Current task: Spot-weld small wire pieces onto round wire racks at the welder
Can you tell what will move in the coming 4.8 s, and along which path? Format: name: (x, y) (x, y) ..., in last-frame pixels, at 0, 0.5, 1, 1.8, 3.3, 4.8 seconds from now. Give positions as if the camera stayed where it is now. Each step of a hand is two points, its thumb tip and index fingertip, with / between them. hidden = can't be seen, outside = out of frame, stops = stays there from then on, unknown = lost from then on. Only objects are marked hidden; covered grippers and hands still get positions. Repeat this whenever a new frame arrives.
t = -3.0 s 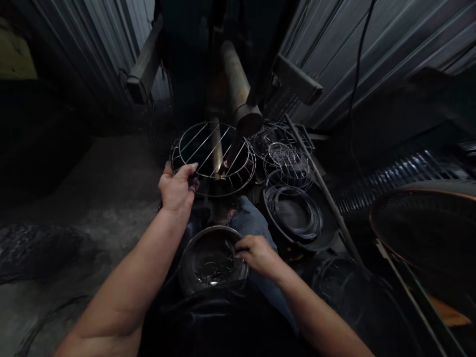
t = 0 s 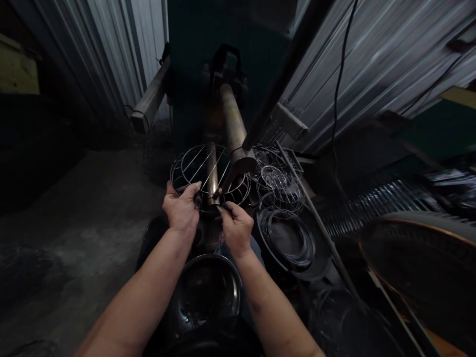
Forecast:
left hand: (203, 182)/(185, 185) (197, 178)/(183, 178) (191, 177)/(178, 176) (191, 189)/(177, 187) (191, 183)/(178, 183) (190, 183)/(174, 186)
right hand: (222, 208)/(219, 207) (224, 222)/(221, 215) (212, 305)/(210, 308) (223, 208)/(219, 206) (221, 199)/(221, 200) (218, 212)/(218, 209)

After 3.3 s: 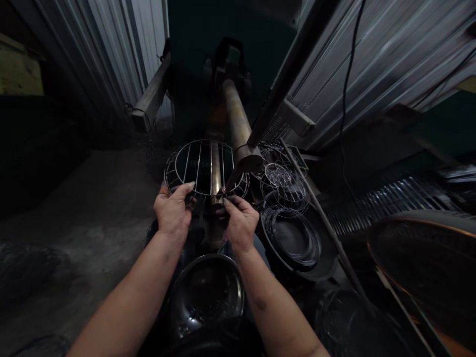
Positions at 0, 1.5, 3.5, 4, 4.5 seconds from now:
round wire rack: (207, 176) (207, 181) (226, 208) (219, 205) (203, 197)
left hand: (194, 182)/(180, 182) (192, 183)/(177, 185) (222, 211)/(211, 199) (219, 211)/(207, 189) (198, 215)/(197, 188)
right hand: (225, 198)/(224, 199) (221, 211)/(222, 208) (249, 224)/(253, 220) (254, 211)/(251, 207) (244, 222)/(240, 214)

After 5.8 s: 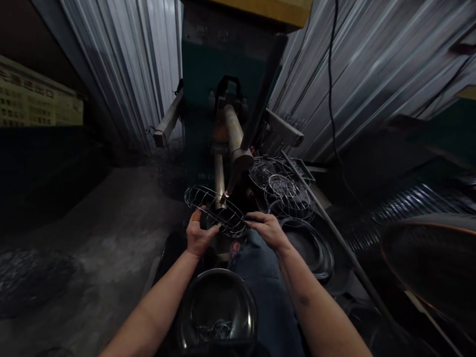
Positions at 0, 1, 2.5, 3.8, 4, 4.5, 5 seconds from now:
left hand: (218, 223)/(204, 207) (229, 222)/(214, 211) (225, 219)/(214, 213) (216, 215)/(213, 216) (217, 216)/(214, 218) (212, 215)/(214, 220) (228, 232)/(230, 213)
right hand: (244, 221)/(242, 218) (246, 210)/(247, 206) (243, 204)/(245, 203) (240, 200)/(240, 197) (247, 204)/(245, 201) (247, 202)/(245, 198) (255, 221)/(255, 217)

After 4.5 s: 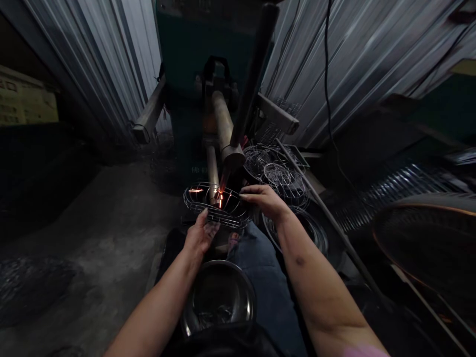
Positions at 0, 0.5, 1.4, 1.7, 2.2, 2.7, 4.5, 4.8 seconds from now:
left hand: (207, 213)/(210, 217) (225, 228)/(226, 209) (221, 224)/(215, 210) (219, 220)/(214, 207) (222, 221)/(212, 203) (225, 224)/(213, 205) (225, 217)/(213, 208) (222, 216)/(211, 211)
right hand: (242, 198)/(240, 194) (251, 215)/(251, 212) (243, 209)/(244, 206) (240, 205)/(241, 202) (234, 198)/(235, 197) (246, 211)/(244, 206) (242, 200)/(240, 198) (247, 207)/(245, 202)

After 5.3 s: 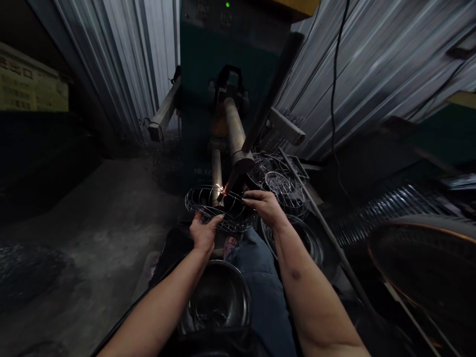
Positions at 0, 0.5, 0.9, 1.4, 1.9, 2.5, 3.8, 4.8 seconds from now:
left hand: (222, 214)/(209, 209) (222, 214)/(211, 211) (219, 215)/(212, 215) (214, 213)/(211, 216) (215, 213)/(213, 216) (209, 216)/(206, 216) (220, 219)/(213, 199) (224, 223)/(213, 202)
right hand: (243, 201)/(241, 199) (233, 194)/(235, 194) (250, 201)/(247, 197) (236, 196)/(235, 194) (247, 202)/(245, 198) (248, 201)/(246, 196) (242, 204)/(243, 200) (248, 208)/(245, 203)

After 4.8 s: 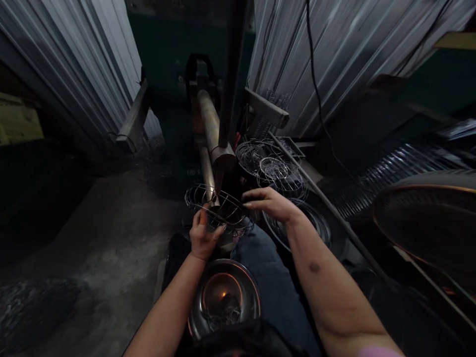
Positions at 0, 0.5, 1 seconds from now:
right hand: (241, 206)/(239, 200) (231, 196)/(230, 194) (221, 192)/(222, 192)

